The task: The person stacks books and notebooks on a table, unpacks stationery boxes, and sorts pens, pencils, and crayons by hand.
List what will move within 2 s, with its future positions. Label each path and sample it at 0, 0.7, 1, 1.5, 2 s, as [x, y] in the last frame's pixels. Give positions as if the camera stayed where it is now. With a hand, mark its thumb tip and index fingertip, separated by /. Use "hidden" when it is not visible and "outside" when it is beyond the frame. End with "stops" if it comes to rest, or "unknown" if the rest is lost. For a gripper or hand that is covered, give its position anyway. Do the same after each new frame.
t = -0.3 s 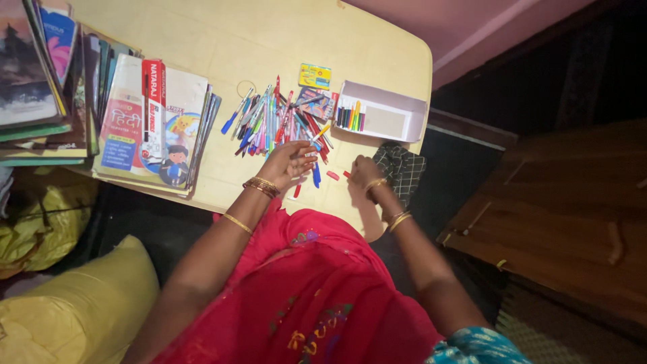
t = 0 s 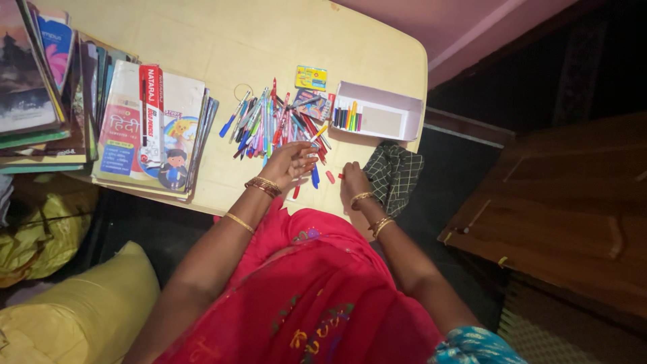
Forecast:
small red crayon piece: [342, 176] [306, 151] [301, 155] [286, 167] [291, 159]
short pinkish-red crayon: [331, 177] [331, 177] [331, 177] [319, 168] [316, 151]
left hand: [300, 146]/[309, 145] [300, 147]/[307, 140] [298, 151]/[300, 142] [287, 154]/[289, 150] [279, 145]/[289, 144]
right hand: [344, 176]/[345, 171] [317, 162]/[311, 145] [328, 167]/[328, 158] [317, 168]/[318, 164] [321, 138]/[322, 130]

